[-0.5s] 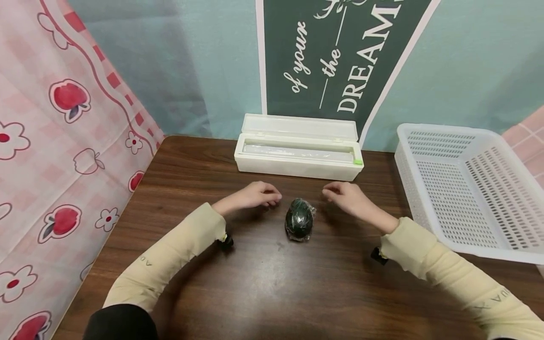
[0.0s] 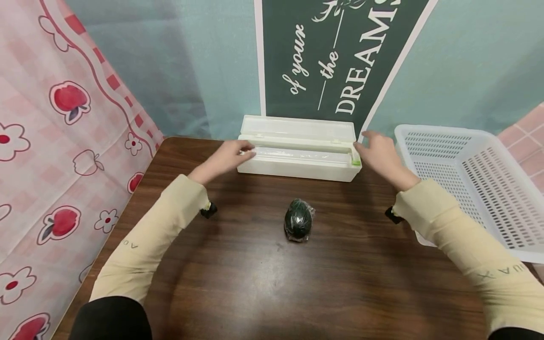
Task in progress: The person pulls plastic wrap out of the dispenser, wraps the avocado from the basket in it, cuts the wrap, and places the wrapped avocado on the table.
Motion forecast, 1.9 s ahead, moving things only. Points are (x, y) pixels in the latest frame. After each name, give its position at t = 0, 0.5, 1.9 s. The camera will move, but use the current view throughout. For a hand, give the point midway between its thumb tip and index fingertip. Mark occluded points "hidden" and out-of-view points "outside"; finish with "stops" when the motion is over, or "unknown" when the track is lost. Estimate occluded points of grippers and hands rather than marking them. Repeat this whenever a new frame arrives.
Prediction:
left hand: (259, 150) (238, 113) (237, 116)
right hand: (367, 136) (380, 110) unknown

